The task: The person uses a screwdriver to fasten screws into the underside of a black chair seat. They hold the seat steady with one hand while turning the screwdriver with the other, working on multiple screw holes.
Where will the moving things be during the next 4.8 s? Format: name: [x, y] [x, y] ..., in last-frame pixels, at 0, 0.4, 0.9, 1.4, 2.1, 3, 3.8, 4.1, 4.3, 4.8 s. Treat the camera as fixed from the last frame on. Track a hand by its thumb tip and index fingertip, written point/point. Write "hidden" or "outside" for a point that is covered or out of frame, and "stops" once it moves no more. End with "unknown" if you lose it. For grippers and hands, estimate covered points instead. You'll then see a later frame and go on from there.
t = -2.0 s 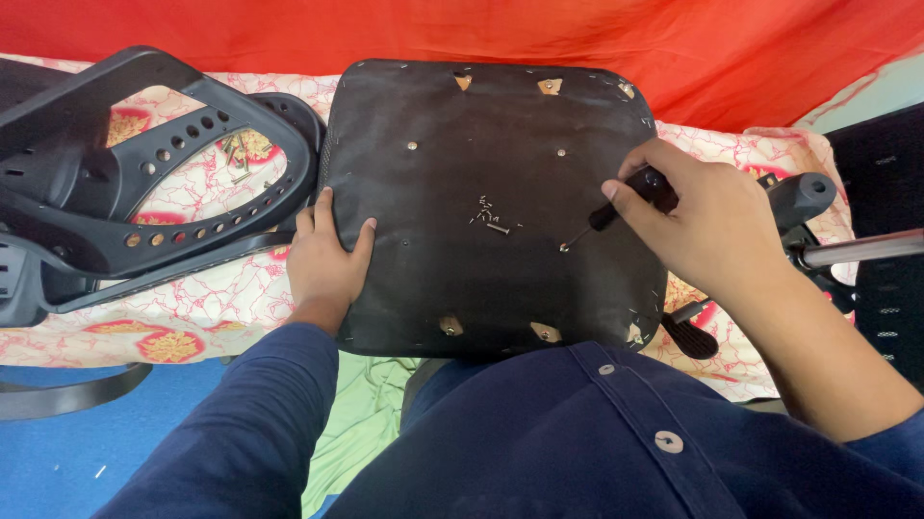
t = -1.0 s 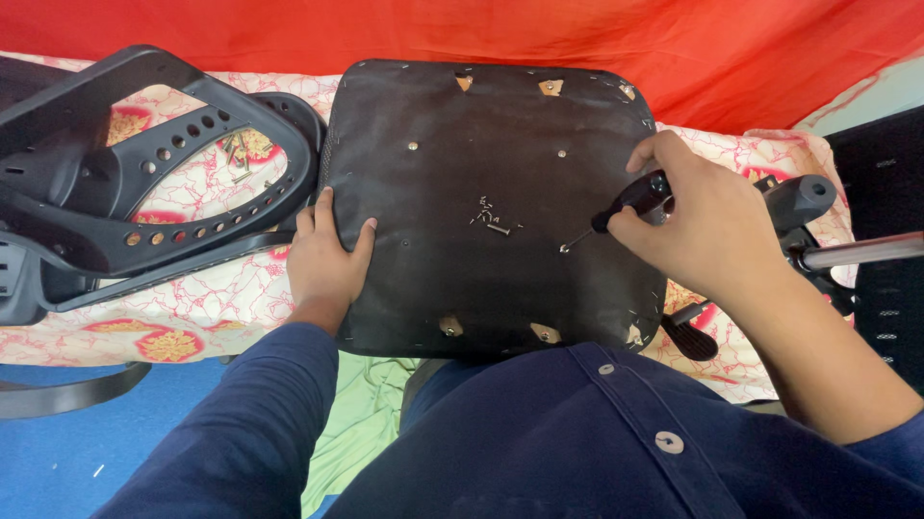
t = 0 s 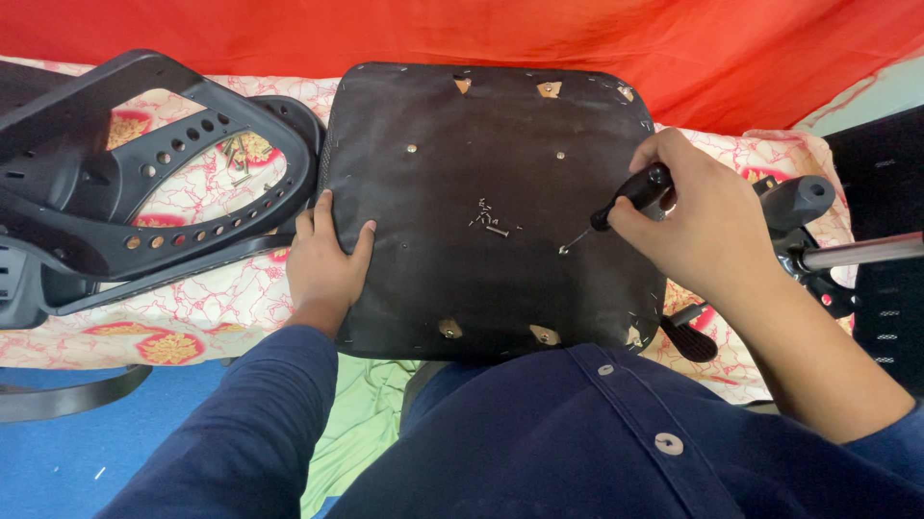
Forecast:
right hand: [617, 209]/[645, 175] [624, 188]/[646, 183] [620, 203]/[647, 172] [617, 203]/[641, 178] [619, 202]/[644, 170] [622, 193]/[647, 166] [610, 205]/[631, 169] [607, 196]/[631, 180] [602, 203]/[627, 177] [613, 193]/[639, 184]

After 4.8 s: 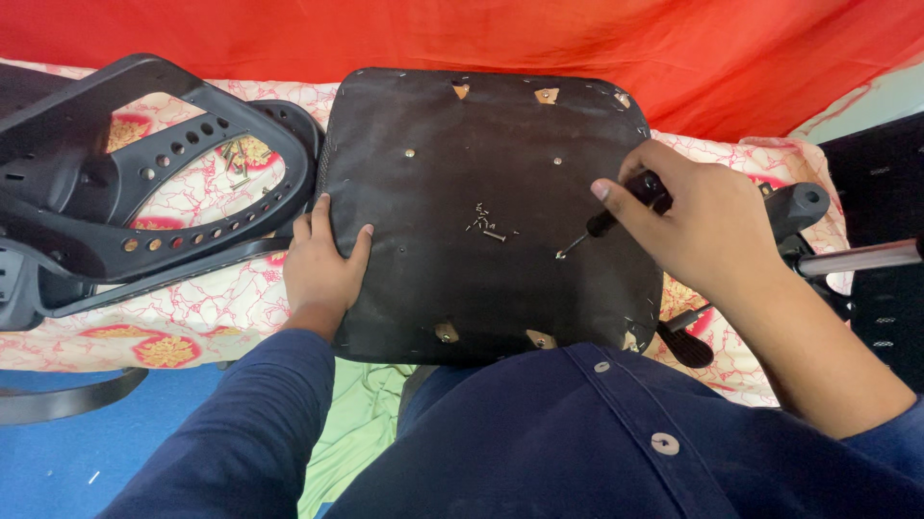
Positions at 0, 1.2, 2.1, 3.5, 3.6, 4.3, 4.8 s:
right hand: [611, 197]/[637, 188] [607, 203]/[635, 183] [612, 204]/[640, 181] [612, 200]/[637, 183] [617, 202]/[641, 192] [603, 206]/[619, 174] [608, 198]/[625, 179]

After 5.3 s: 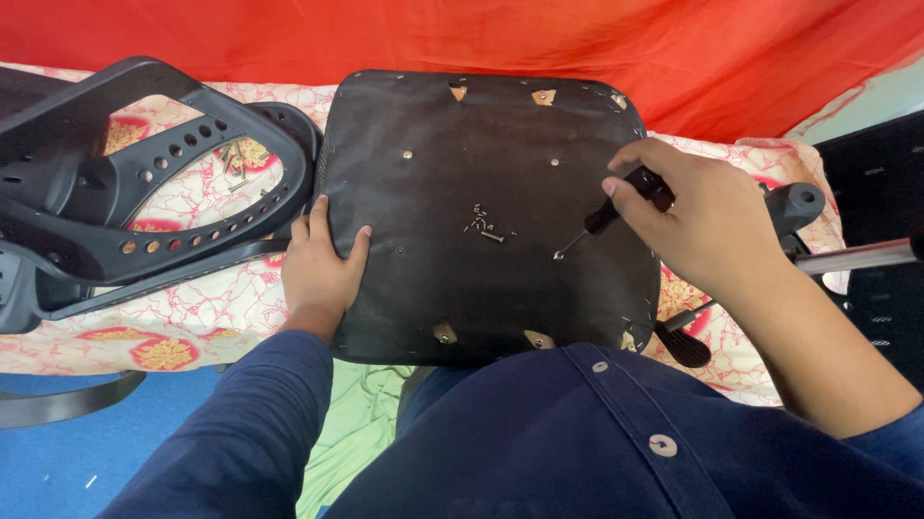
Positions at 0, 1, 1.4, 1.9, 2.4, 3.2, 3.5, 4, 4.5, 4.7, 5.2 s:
black-handled screwdriver: [609, 211] [612, 211] [597, 213] [599, 227] [605, 223] [602, 228] [609, 226] [606, 220] [608, 225] [599, 226] [595, 226]
right hand: [615, 192]/[626, 172] [623, 204]/[624, 167] [610, 204]/[621, 170] [627, 184]/[614, 205] [647, 161]/[622, 191] [634, 176]/[615, 205] [652, 168]/[639, 190] [657, 160]/[627, 178] [657, 154]/[621, 198] [626, 175]/[620, 188] [623, 166]/[589, 192]

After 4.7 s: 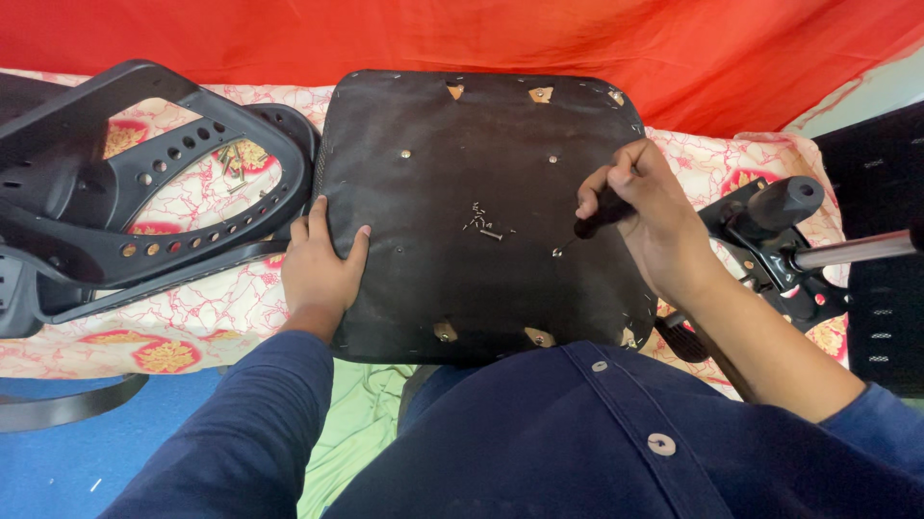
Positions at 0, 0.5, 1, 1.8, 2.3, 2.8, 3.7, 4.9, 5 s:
black-handled screwdriver: [598, 218] [594, 218] [597, 212] [650, 232] [646, 235] [622, 242] stops
long silver screw: [557, 252] [557, 256] [554, 253] [556, 256] [556, 256] [544, 256] [537, 252] [481, 229] [486, 226]
left hand: [366, 233]/[317, 198] [364, 232]/[317, 197] [363, 233]/[315, 198] [360, 231]/[314, 198] [422, 241]/[373, 199] [544, 276]/[549, 246] [545, 264]/[533, 256] [457, 209]/[457, 249] [442, 215]/[438, 248]
right hand: [625, 165]/[619, 178] [622, 156]/[587, 183] [646, 157]/[618, 178] [683, 178]/[690, 223] [684, 175]/[689, 222] [637, 185]/[649, 236] [625, 187]/[638, 237] [630, 193]/[644, 241] [632, 193]/[645, 241]

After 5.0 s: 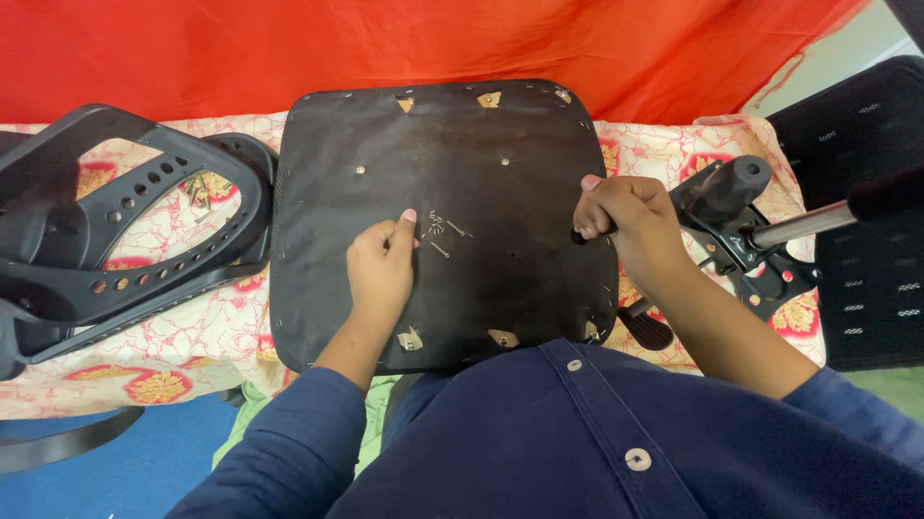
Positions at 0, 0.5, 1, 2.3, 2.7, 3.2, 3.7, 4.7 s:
black-handled screwdriver: [585, 232] [584, 236] [592, 237] [420, 338] [422, 334] [425, 332] [400, 329] [413, 322]
silver screw: [410, 342] [410, 342] [410, 342] [391, 349] stops
left hand: [410, 216]/[410, 249] [371, 299]/[292, 253] [315, 350]/[274, 295] [318, 360]/[296, 310] stops
right hand: [592, 180]/[608, 228] [591, 184]/[608, 226] [603, 188]/[617, 230] [443, 305]/[445, 337] [444, 302]/[446, 332] [449, 300]/[449, 329] [410, 296]/[410, 301] [411, 304]/[424, 302]

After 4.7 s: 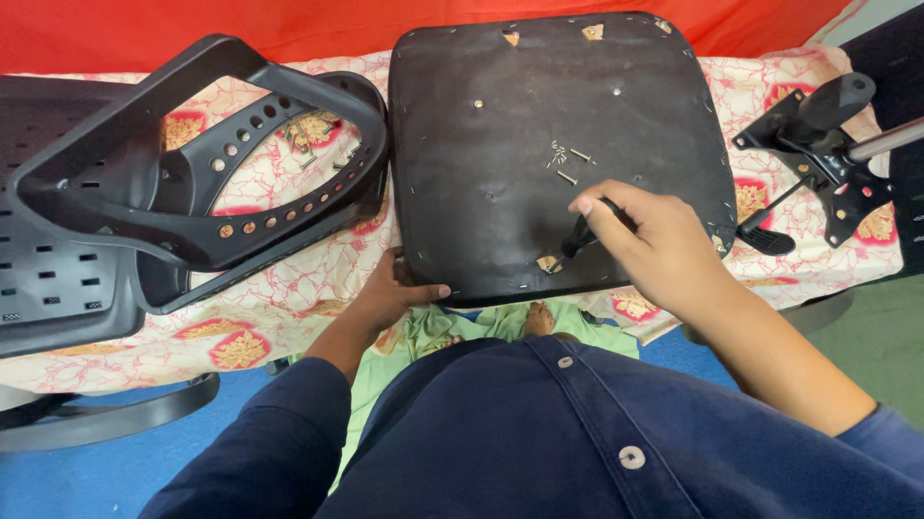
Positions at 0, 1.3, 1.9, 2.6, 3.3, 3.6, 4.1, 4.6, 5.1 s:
left hand: [445, 291]/[411, 251] [446, 288]/[413, 248] [444, 285]/[413, 243] [492, 265]/[470, 282] [480, 253]/[468, 277] [480, 264]/[465, 276] [527, 316]/[534, 271] [522, 320]/[538, 277] [516, 331]/[537, 273]
right hand: [594, 213]/[591, 218] [578, 230]/[599, 216] [589, 226]/[604, 212] [570, 251]/[593, 226] [576, 248]/[596, 211] [576, 236]/[597, 227] [578, 231]/[593, 214] [578, 235]/[584, 209] [576, 230]/[577, 199]

